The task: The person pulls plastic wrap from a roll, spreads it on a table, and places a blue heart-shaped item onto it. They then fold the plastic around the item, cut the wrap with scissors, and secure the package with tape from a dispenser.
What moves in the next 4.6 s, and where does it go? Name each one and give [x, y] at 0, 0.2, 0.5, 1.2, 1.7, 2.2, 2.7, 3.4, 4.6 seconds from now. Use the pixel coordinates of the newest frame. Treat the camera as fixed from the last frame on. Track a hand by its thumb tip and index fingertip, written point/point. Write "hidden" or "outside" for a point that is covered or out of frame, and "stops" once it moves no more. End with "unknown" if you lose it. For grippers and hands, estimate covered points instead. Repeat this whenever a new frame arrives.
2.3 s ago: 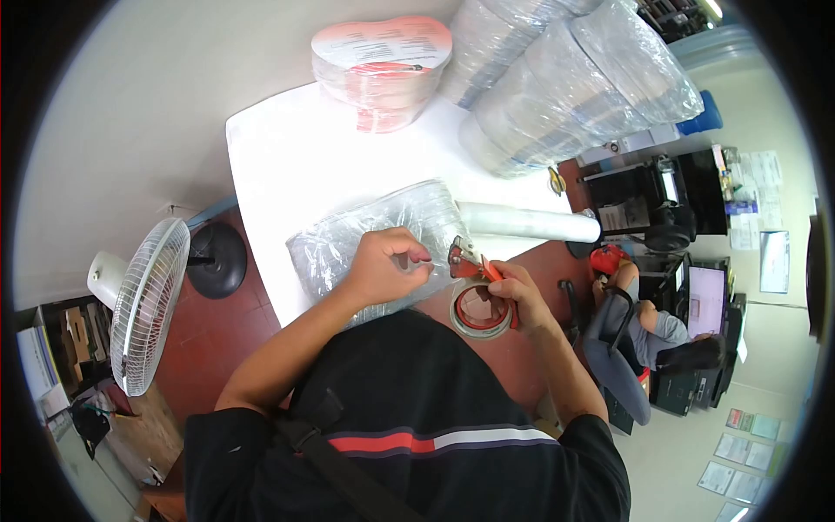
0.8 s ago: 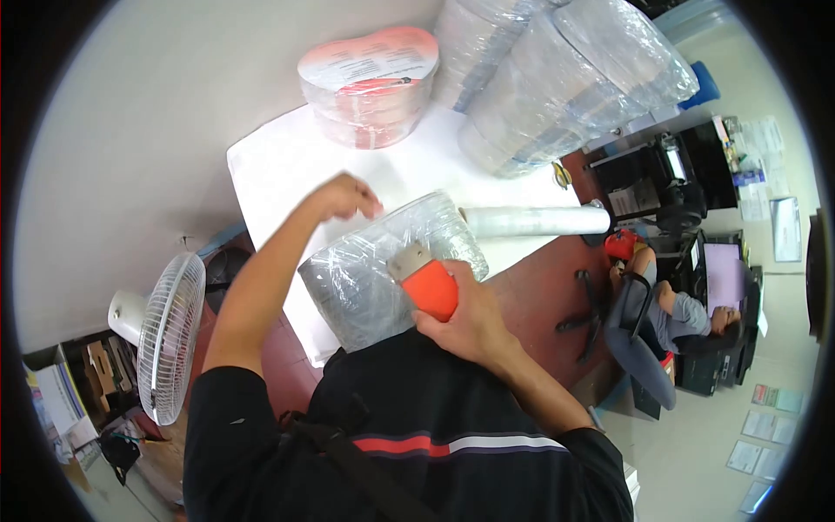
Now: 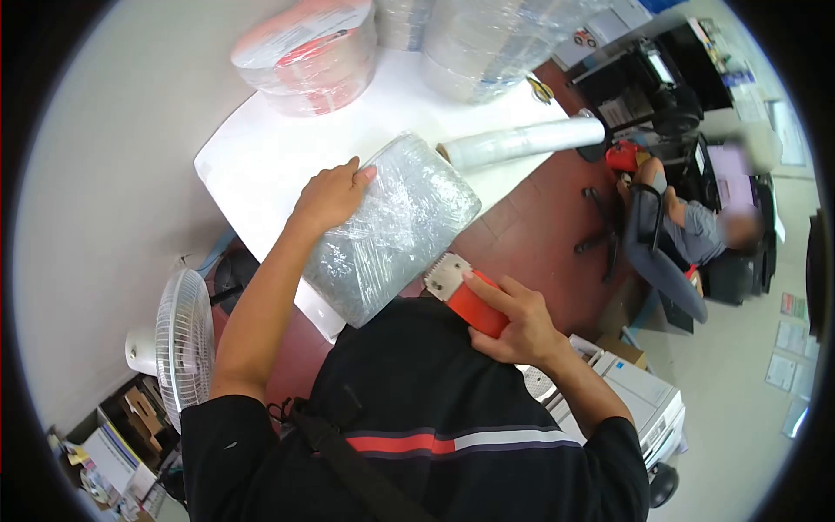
orange tape dispenser: [472, 298] [473, 300] [468, 299] [514, 299] [535, 299] [559, 254] [468, 254] [403, 241] [426, 254]
plastic-wrapped blue heart-shaped package: [389, 228] [399, 230] [398, 225] [397, 224] [395, 218] [409, 205] [383, 217] [383, 217] [390, 230]
left hand: [370, 169]/[355, 161] [376, 166]/[353, 142] [446, 243]/[420, 170] [450, 247]/[425, 171] [444, 251]/[469, 192] [478, 225]/[465, 183] [411, 214]/[409, 222] [345, 186]/[339, 192] [372, 176]/[351, 178]
right hand: [479, 330]/[469, 274] [477, 331]/[472, 280] [467, 328]/[468, 282] [515, 326]/[511, 313] [529, 293]/[535, 285] [575, 282]/[558, 223] [479, 285]/[465, 213] [406, 271]/[405, 212] [430, 278]/[428, 222]

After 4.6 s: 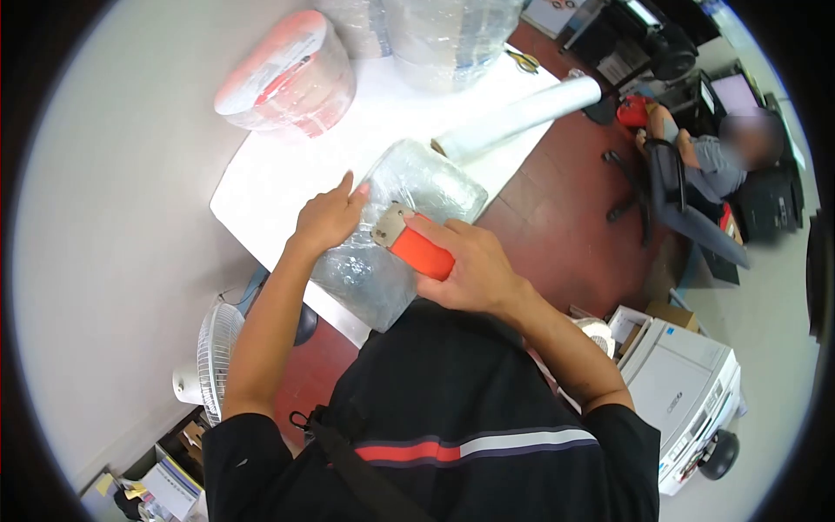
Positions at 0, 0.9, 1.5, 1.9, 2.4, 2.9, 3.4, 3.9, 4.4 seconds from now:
orange tape dispenser: [417, 248] [482, 313] [540, 244] [567, 208] [451, 113] [462, 96] [455, 106] stops
plastic-wrapped blue heart-shaped package: [395, 232] [401, 233] [395, 230] [394, 224] [397, 219] [392, 232] [367, 228] [358, 222] [374, 241]
left hand: [362, 185]/[348, 191] [427, 234]/[371, 167] [429, 248]/[374, 168] [440, 253]/[434, 185] [454, 228]/[400, 148] [267, 273]/[282, 277] [260, 285]/[287, 250] [308, 295]/[314, 275] [286, 300]/[291, 296]
right hand: [429, 272]/[414, 217] [491, 339]/[488, 289] [534, 321]/[532, 308] [567, 217]/[570, 188] [470, 118]/[439, 87] [428, 114]/[434, 110] [395, 106]/[378, 141] [416, 164]/[399, 166] [420, 161]/[423, 154]

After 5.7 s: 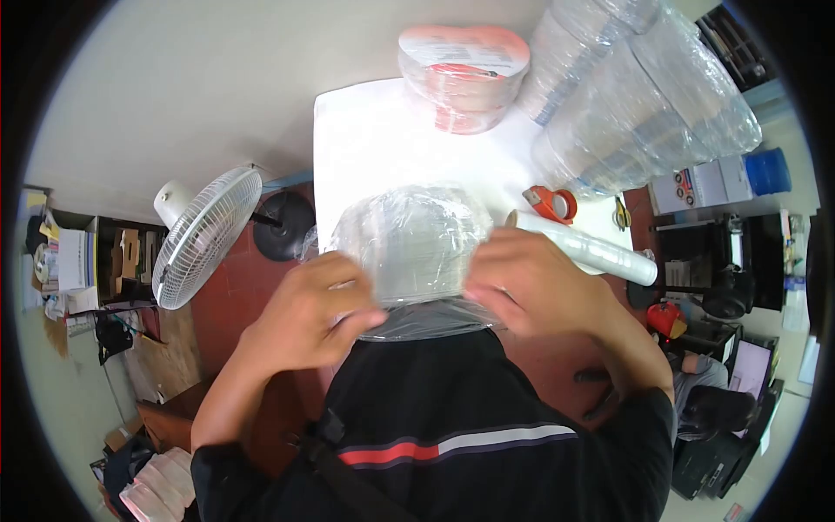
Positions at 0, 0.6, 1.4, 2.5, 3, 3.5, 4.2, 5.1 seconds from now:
plastic-wrapped blue heart-shaped package: [412, 254] [418, 249] [426, 244] [422, 247] [421, 247] [418, 247] [411, 246] [399, 246]
left hand: [375, 316]/[375, 316] [352, 275]/[342, 210] [407, 300]/[398, 283] [317, 199]/[339, 187] [330, 277]/[372, 204] [280, 258]/[274, 232] [424, 262]/[423, 221] [416, 267]/[429, 254]
right hand: [471, 304]/[483, 301] [510, 227]/[508, 177] [483, 262]/[487, 258] [515, 196]/[522, 189] [509, 253]/[484, 229] [583, 217]/[581, 202] [433, 262]/[433, 212] [418, 260]/[411, 262]

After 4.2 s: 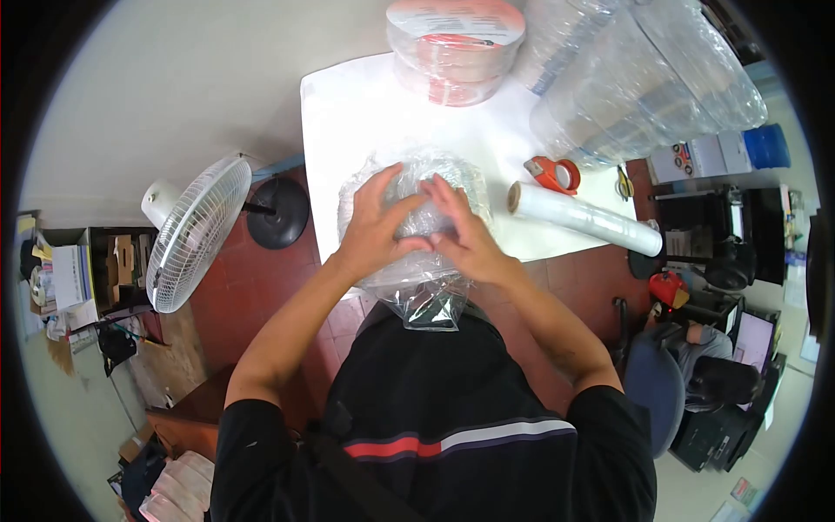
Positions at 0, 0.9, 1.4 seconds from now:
plastic-wrapped blue heart-shaped package: [414, 224] [401, 225] [403, 211]
left hand: [430, 240]/[426, 197] [421, 246]/[433, 231] [416, 220]/[415, 182]
right hand: [439, 240]/[436, 187] [425, 239]/[419, 243] [427, 169]/[427, 166]

